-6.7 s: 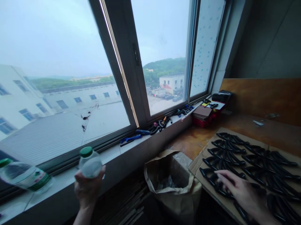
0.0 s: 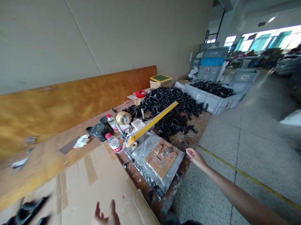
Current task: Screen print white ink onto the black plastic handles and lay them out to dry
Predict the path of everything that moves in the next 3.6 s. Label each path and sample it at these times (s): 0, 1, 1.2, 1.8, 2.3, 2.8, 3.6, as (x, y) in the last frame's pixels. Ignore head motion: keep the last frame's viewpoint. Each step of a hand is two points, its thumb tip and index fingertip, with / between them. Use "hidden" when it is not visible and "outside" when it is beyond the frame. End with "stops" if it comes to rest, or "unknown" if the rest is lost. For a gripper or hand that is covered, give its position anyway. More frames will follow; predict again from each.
hinged screen printing frame: (153, 122) (153, 122) (153, 122) (155, 118) (166, 144) (161, 151) (163, 137)
small inky squeegee: (138, 125) (138, 125) (138, 125) (138, 125) (138, 125) (162, 148) (156, 124)
black plastic handle: hidden (180, 125) (184, 118) (163, 148) hidden hidden hidden
left hand: (116, 199)/(96, 200) (151, 156)/(142, 163) (149, 155)/(142, 160) (126, 142)/(131, 145) (148, 166)/(145, 166) (153, 173)/(147, 173) (137, 157)/(140, 157)
right hand: (186, 152)/(185, 151) (178, 130)/(178, 129) (180, 123)/(179, 123) (166, 148)/(162, 151) (163, 129)/(160, 128) (163, 149)/(163, 152) (152, 119)/(150, 118)

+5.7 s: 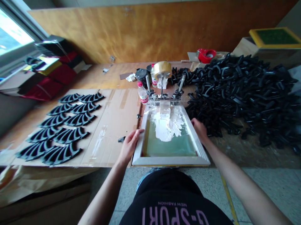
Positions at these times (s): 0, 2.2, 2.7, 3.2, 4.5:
hinged screen printing frame: (168, 136) (170, 99) (170, 99) (168, 136) (169, 131)
black plastic handle: hidden (201, 147) (178, 132) hidden hidden
right hand: (187, 123)/(183, 123) (205, 142)/(207, 146) (184, 135)/(179, 132) unknown

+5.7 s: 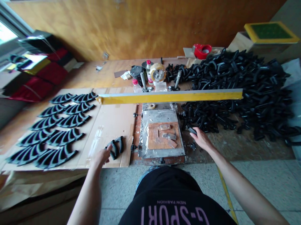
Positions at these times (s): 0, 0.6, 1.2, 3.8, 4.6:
hinged screen printing frame: (169, 97) (165, 133) (164, 132) (169, 132) (164, 132)
small inky squeegee: (160, 88) (160, 88) (164, 137) (160, 105) (159, 137)
black plastic handle: (110, 149) (103, 151) stops
black plastic handle: (192, 131) hidden hidden (99, 154) (99, 154)
left hand: (116, 143)/(113, 151) (132, 130)/(139, 128) (143, 140)/(142, 135) (129, 127)/(138, 127) (143, 139)/(141, 134)

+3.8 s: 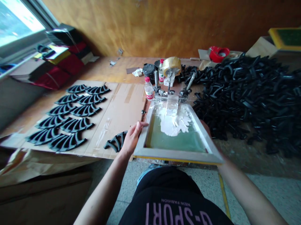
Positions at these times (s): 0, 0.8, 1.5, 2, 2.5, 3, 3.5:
hinged screen printing frame: (175, 133) (169, 132) (192, 94) (200, 97) stops
small inky squeegee: (172, 105) (168, 136) (173, 86) stops
black plastic handle: (125, 134) (125, 134) (125, 134) (125, 134) (125, 134) (125, 134) (115, 133)
black plastic handle: (120, 139) (120, 139) (120, 139) (120, 139) (120, 139) (123, 137) (114, 135)
black plastic handle: (116, 142) (116, 142) (116, 142) (116, 142) (116, 142) (116, 139) (97, 134)
black plastic handle: (110, 146) (110, 146) (110, 146) (110, 146) (110, 146) (111, 142) (95, 138)
black plastic handle: hidden hidden (173, 132) (134, 146) (120, 146) (106, 146) (103, 146)
black plastic handle: hidden hidden hidden hidden (196, 123) (171, 131) (167, 132)
left hand: (141, 123)/(147, 124) (150, 136)/(148, 131) (133, 98)/(145, 98) (131, 141)/(136, 145) unknown

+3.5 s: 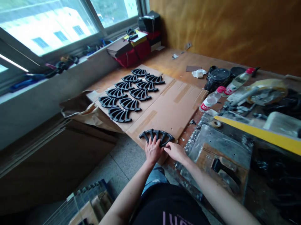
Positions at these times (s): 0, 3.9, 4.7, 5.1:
hinged screen printing frame: (259, 133) (273, 203) (225, 169) (237, 180)
small inky squeegee: (282, 124) (282, 124) (235, 170) (249, 164)
black plastic handle: (168, 139) (203, 90) stops
black plastic handle: (163, 137) (199, 89) stops
black plastic handle: (157, 134) (195, 88) stops
black plastic handle: (150, 134) (192, 87) stops
black plastic handle: (144, 136) (188, 87) stops
left hand: (163, 147)/(161, 139) (225, 154)/(219, 152) (199, 157)/(195, 146) (208, 160)/(201, 146)

